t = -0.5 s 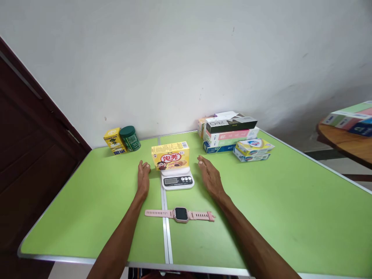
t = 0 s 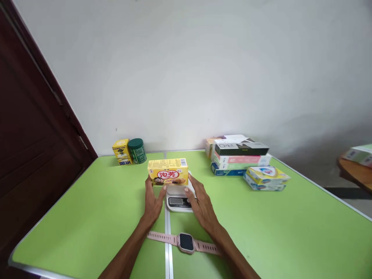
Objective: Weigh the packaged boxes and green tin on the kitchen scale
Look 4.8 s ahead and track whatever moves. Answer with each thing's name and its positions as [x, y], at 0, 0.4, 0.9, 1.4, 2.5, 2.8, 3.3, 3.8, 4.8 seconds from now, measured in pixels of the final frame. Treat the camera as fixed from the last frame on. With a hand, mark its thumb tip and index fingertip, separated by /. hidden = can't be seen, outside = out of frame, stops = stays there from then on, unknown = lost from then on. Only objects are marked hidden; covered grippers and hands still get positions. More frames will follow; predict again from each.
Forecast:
yellow puff snack box: [168, 172] [126, 167] [125, 162] stops
yellow and white soap box pair: [266, 178] [266, 178] [266, 178] [266, 178] [265, 174] [265, 182] [256, 208] [248, 215] [247, 220]
left hand: [163, 185]/[154, 174] [128, 175]/[120, 172] [127, 170]/[119, 167] [122, 173]/[113, 170] [264, 186]/[252, 169] [258, 193]/[250, 178] [249, 223]/[241, 203] [242, 230]/[230, 210] [233, 231]/[227, 213]
right hand: [185, 188]/[185, 173] [134, 176]/[140, 166] [127, 173]/[139, 165] [198, 187]/[198, 178] [289, 170]/[276, 169] [286, 179]/[273, 179] [275, 206]/[267, 203] [267, 215]/[262, 207] [260, 216]/[254, 210]

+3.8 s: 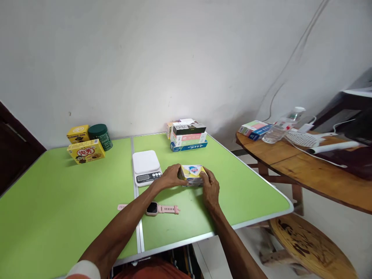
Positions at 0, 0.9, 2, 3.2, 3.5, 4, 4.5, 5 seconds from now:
yellow and white soap box pair: [192, 174] [192, 177] [147, 160] [146, 157] [128, 159] [114, 157] [115, 151] [106, 153]
left hand: [189, 185]/[182, 174] [184, 188]/[180, 177] [128, 166]/[126, 163] [143, 167]/[140, 158] [124, 170]/[121, 163] [111, 166]/[111, 159] [88, 160]/[83, 158] [81, 161]/[72, 159]
right hand: [202, 171]/[200, 167] [198, 172]/[196, 170] [170, 158]/[167, 159] [151, 162]/[151, 154] [133, 165]/[134, 156] [117, 163]/[119, 154] [118, 155]/[121, 148] [110, 158]/[113, 151]

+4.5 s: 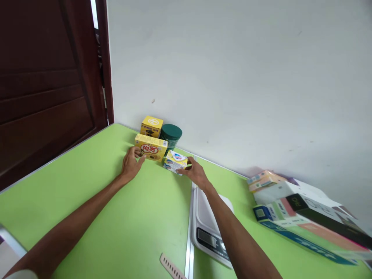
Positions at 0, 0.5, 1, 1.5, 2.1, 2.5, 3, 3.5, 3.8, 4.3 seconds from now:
yellow puff snack box: [151, 148] [142, 144] [142, 141] stops
yellow and white soap box pair: [176, 162] [165, 158] [165, 154] stops
black and white RIO box: [328, 217] [328, 217] [328, 217] [328, 217] [328, 217] [328, 217] [351, 230] [339, 228] [230, 209] [219, 208]
blue toothpaste box: [302, 242] [302, 242] [302, 242] [302, 242] [308, 234] [311, 240] [311, 253] stops
left hand: [145, 156]/[141, 150] [136, 150]/[129, 141] [132, 148]/[122, 140] [144, 156]/[133, 146] [299, 236]/[270, 200] [302, 238]/[280, 210] [315, 241]/[276, 190] [284, 236]/[280, 193] [195, 222]/[197, 189] [179, 208]/[175, 178]
right hand: [177, 170]/[182, 161] [165, 165]/[171, 158] [174, 170]/[182, 156] outside/[339, 278] outside/[365, 243] outside/[354, 245] outside outside [279, 252]/[262, 217] [281, 248]/[248, 226]

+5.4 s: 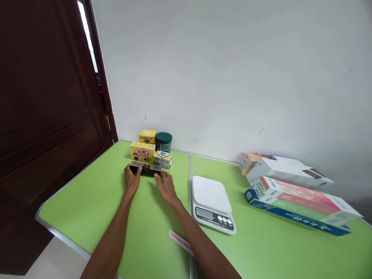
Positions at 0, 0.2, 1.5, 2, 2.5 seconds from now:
pink and white toothpaste box: [302, 194] [302, 194] [299, 190] [261, 178] [207, 187]
left hand: [139, 167]/[131, 163] [138, 167]/[131, 160] [297, 203]/[265, 176] [265, 191]/[239, 165] [195, 197]/[184, 179]
right hand: [155, 173]/[156, 171] [155, 172]/[157, 168] outside/[354, 206] [343, 216]/[322, 194] [246, 209]/[236, 196]

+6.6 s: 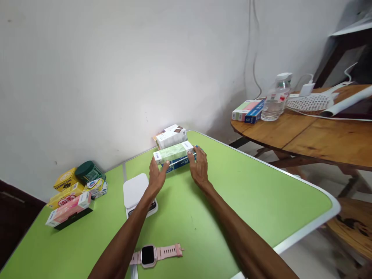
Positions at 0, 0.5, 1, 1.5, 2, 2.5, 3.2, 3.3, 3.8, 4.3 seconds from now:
light green and white toothpaste box: [173, 152] [131, 188] [134, 189] [134, 191] [80, 201] [67, 204] [63, 206] stops
blue toothpaste box: [177, 163] [177, 163] [177, 163] [177, 163] [177, 163] [177, 163] [177, 163] [177, 163] [182, 158] [140, 171]
left hand: [165, 163]/[155, 154] [121, 201]/[114, 193] [102, 204]/[110, 201] [114, 210]/[114, 198] [62, 216]/[59, 209] [56, 214]/[50, 214] [121, 187]/[111, 177] [145, 179]/[135, 170] [169, 160]/[165, 161] [122, 186]/[111, 177]
right hand: [189, 153]/[190, 147] [149, 189]/[148, 180] [158, 181]/[156, 182] [151, 189]/[152, 180] [97, 200]/[103, 188] [74, 203]/[83, 192] [201, 158]/[207, 154] [204, 153]/[209, 150] [202, 149]/[199, 149] [169, 162]/[164, 158]

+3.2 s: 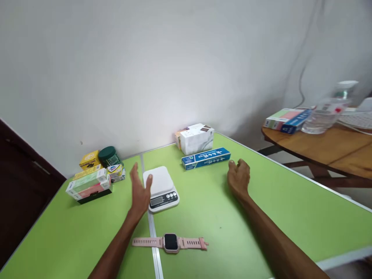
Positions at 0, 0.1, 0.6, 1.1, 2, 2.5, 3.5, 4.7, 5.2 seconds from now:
blue toothpaste box: [206, 159] [206, 159] [207, 157] [169, 162] [155, 179] [155, 180] [86, 177] [82, 177] [82, 177]
large white box with brown patch: [196, 139] [196, 139] [196, 139] [196, 139] [196, 139] [196, 139] [196, 139] [199, 139] [191, 146]
left hand: [149, 174]/[137, 163] [174, 171]/[160, 160] [194, 157]/[187, 158] [152, 173]/[138, 164] [126, 190]/[131, 189] [134, 191]/[129, 182] [71, 181]/[56, 181] unknown
right hand: [232, 159]/[235, 157] [236, 155]/[238, 153] [233, 150]/[227, 150] [204, 157]/[195, 153] [186, 175]/[184, 175] [178, 177]/[173, 171] [101, 174]/[106, 167] [217, 140]/[211, 140] [210, 157]/[203, 152]

